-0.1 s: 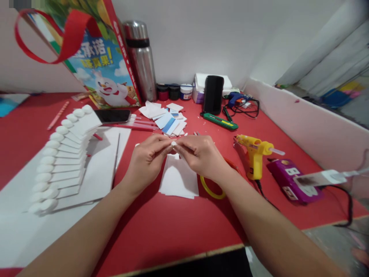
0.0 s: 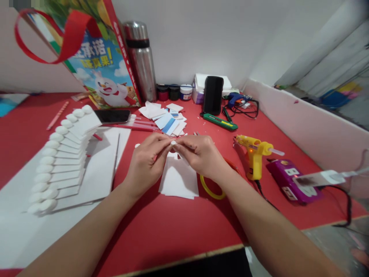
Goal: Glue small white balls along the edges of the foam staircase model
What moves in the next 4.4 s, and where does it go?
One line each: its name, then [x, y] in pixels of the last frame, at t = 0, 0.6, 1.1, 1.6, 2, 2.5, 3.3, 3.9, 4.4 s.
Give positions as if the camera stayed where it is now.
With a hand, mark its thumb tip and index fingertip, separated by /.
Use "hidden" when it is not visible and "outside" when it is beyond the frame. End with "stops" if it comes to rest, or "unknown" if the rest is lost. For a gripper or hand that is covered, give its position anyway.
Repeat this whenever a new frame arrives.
white foam board piece: [179, 149] [186, 154] [178, 151] [179, 144] [181, 146] [181, 145] [177, 146] stops
left hand: [172, 148]/[180, 144] [170, 145]/[176, 145] [173, 144]/[174, 143] [173, 144]/[173, 143] [173, 144]/[175, 142] [173, 144]/[174, 139] stops
right hand: [175, 145]/[174, 153] [180, 135]/[171, 148] [170, 142]/[176, 155] [174, 142]/[177, 152] [174, 142]/[177, 150] [174, 140]/[177, 150] [174, 142]/[174, 152] [174, 142]/[175, 148] [175, 145]/[177, 153]

